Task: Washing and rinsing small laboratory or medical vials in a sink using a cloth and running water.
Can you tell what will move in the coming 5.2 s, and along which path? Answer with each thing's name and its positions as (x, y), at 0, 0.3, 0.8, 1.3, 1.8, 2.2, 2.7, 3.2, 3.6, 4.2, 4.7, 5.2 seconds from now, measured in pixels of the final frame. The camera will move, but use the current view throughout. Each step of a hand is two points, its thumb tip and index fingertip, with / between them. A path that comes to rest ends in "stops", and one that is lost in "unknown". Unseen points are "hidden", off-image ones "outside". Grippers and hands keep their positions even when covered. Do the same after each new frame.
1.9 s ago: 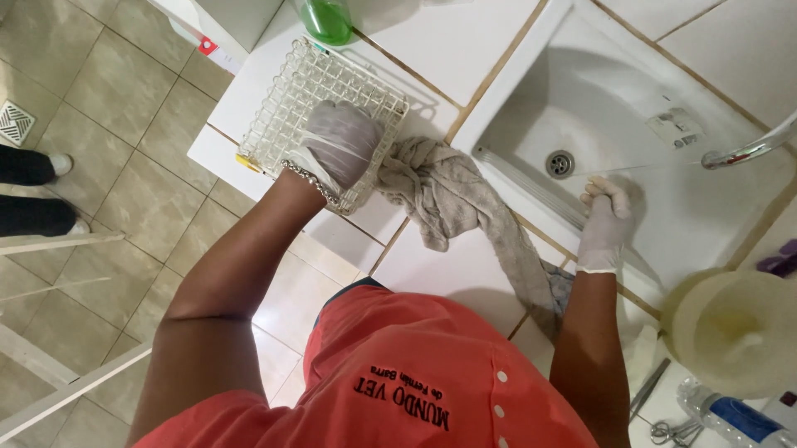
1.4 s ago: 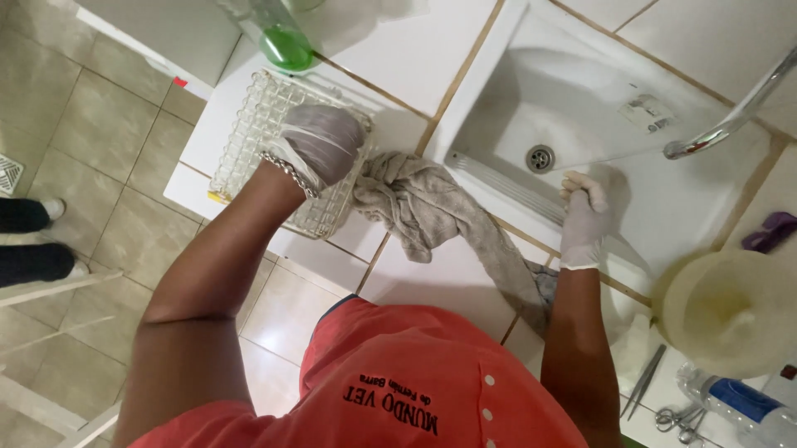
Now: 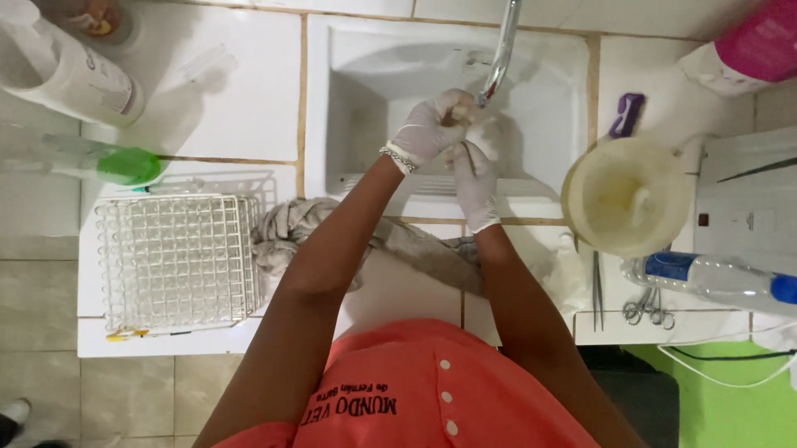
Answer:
left hand: (469, 126)/(477, 108) (468, 131)/(473, 115) (470, 126)/(478, 113) (450, 125)/(459, 106) (455, 129)/(460, 124) (454, 134)/(459, 128) (448, 129)/(456, 133) (474, 120)/(474, 105) (469, 121)/(478, 104) (469, 122)/(477, 117) (465, 117)/(476, 103) (433, 146)/(434, 142)
right hand: (458, 148)/(452, 142) (454, 148)/(444, 152) (458, 142)/(447, 142) (470, 115)/(465, 122) (443, 118)/(459, 112) (463, 116)/(465, 97) (472, 118)/(469, 100) (469, 144)/(473, 138) (473, 132)/(480, 131) (473, 125)/(459, 130) (477, 126)/(480, 117) (467, 113)/(472, 94)

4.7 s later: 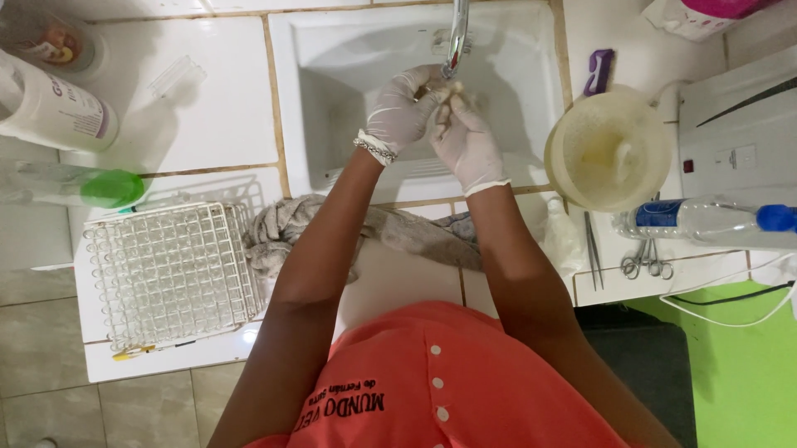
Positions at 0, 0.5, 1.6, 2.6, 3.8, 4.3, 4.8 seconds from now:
small clear glass vial: (440, 95) (428, 93) (441, 90) (440, 98) (392, 124) (383, 118) (231, 193)
left hand: (440, 92)/(448, 76) (413, 126)/(414, 123) (430, 82)/(438, 81) (446, 93)/(448, 78) (402, 130)/(396, 117) (395, 125)/(392, 102) (247, 206)/(228, 169)
right hand: (452, 99)/(455, 90) (440, 87)/(442, 66) (448, 110)/(455, 99) (452, 101)/(449, 105) (392, 130)/(401, 113) (425, 127)/(421, 123) (417, 151)/(409, 144)

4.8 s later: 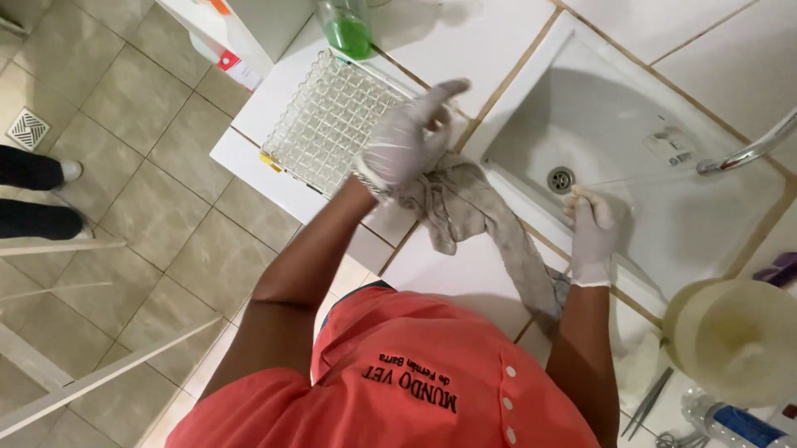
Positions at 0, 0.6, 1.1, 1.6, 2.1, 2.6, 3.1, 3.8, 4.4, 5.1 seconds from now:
small clear glass vial: hidden hidden hidden hidden hidden (560, 44) (635, 175) (656, 168) (660, 181) (639, 167)
left hand: (451, 129)/(472, 91) (391, 129)/(399, 121) (399, 121)/(403, 115) (409, 102)/(401, 97) (437, 20)/(444, 17) (529, 61)/(532, 66) (629, 187)/(635, 177) (550, 194)/(553, 192) (548, 198)/(551, 198) (655, 166)/(657, 156)
right hand: (581, 199)/(578, 189) (572, 201)/(572, 193) (572, 200)/(570, 192) (572, 199)/(570, 193) (575, 202)/(568, 191) (588, 195)/(580, 185) (641, 174)/(652, 171) (667, 170)/(676, 158) (693, 187)/(694, 187) (648, 176)/(636, 173)

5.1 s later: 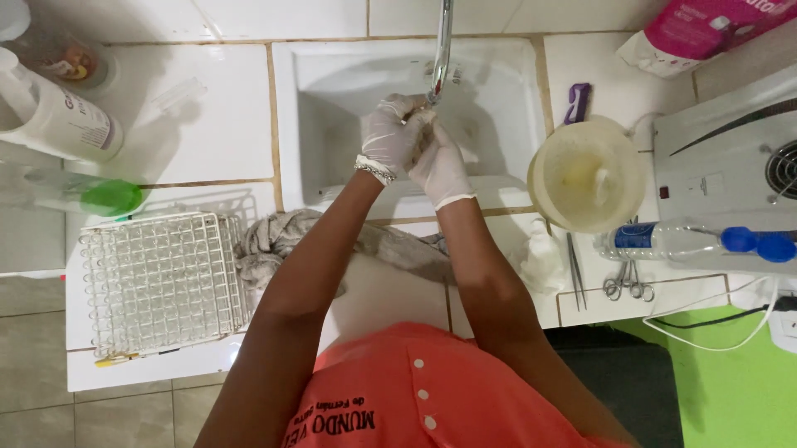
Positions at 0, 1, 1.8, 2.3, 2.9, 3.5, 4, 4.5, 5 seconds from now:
small clear glass vial: (422, 115) (421, 117) (416, 121) (416, 122) (424, 123) stops
left hand: (430, 107)/(426, 98) (418, 117)/(422, 106) (420, 133)/(414, 122) (409, 130)/(415, 135) (422, 106)/(427, 112) (429, 123)/(430, 110) (430, 120)/(432, 111) (412, 136)/(399, 111) (420, 135)/(418, 124)
right hand: (434, 115)/(425, 120) (435, 111)/(431, 106) (411, 114)/(422, 104) (420, 113)/(423, 98) (423, 143)/(420, 133) (436, 152)/(428, 141) (435, 132)/(421, 138) (434, 127)/(438, 118) (432, 134)/(430, 120)

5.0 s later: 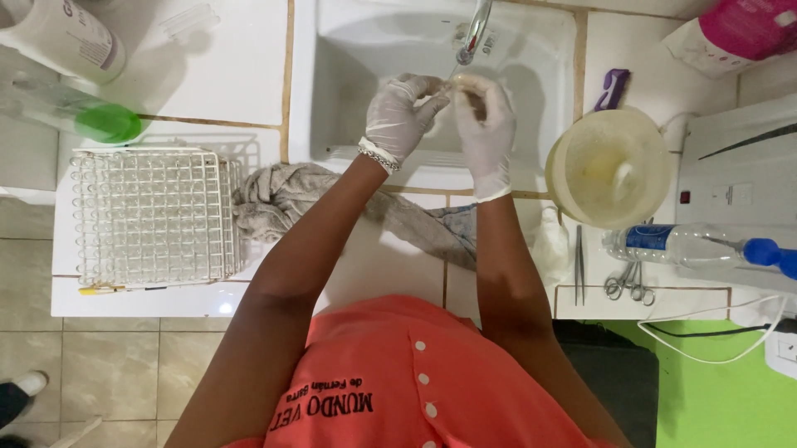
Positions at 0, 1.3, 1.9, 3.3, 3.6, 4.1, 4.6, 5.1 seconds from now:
small clear glass vial: (447, 90) (167, 150) hidden hidden hidden hidden hidden hidden
small clear glass vial: (191, 22) hidden hidden hidden hidden (357, 52) (482, 145) (549, 150)
left hand: (444, 99)/(443, 86) (172, 149)/(180, 132) (187, 177)/(191, 154) (183, 36)/(197, 30) (187, 50)/(195, 48) (342, 49)/(340, 33) (484, 165)/(499, 146) (541, 153)/(564, 144)
right hand: (458, 97)/(458, 81) (414, 142)/(405, 132) (391, 152)/(384, 143) (423, 152)/(412, 147) (428, 156)/(418, 151) (430, 145)/(421, 136) (508, 159)/(516, 148) (637, 171)/(648, 152)

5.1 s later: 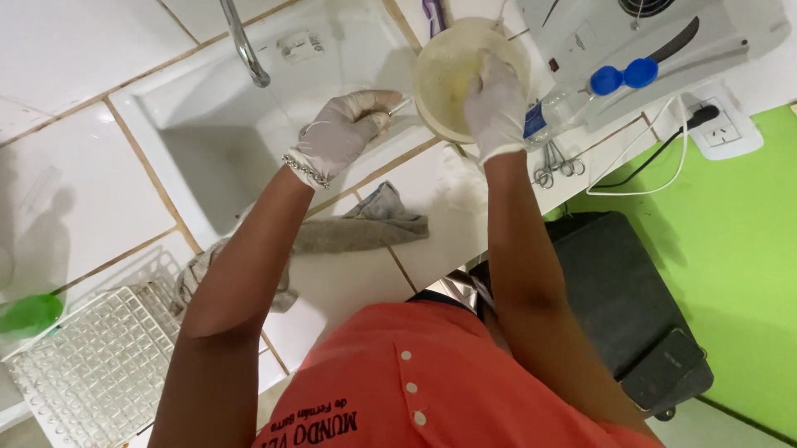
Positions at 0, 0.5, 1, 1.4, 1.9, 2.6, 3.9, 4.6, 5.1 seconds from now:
small clear glass vial: (396, 109) (421, 79) (459, 80) (454, 68) (457, 74) (455, 78) (452, 76) (439, 68) (329, 90)
small white cleaning cloth: (479, 77) (466, 86) (475, 83) (456, 68) (461, 80) (469, 81) (455, 91) (445, 80) (479, 64)
left hand: (384, 119)/(399, 99) (419, 79)/(431, 68) (453, 82)/(469, 71) (457, 67)/(466, 69) (452, 76)/(463, 72) (448, 76)/(461, 72) (437, 88)/(450, 70) (435, 71)/(443, 86) (321, 95)/(332, 87)
right hand: (479, 79)/(480, 57) (472, 78)/(464, 74) (499, 51)/(490, 49) (463, 60)/(463, 45) (469, 55)/(469, 58) (481, 47)/(480, 51) (476, 55)/(468, 65) (455, 55)/(454, 59) (463, 64)/(468, 52)

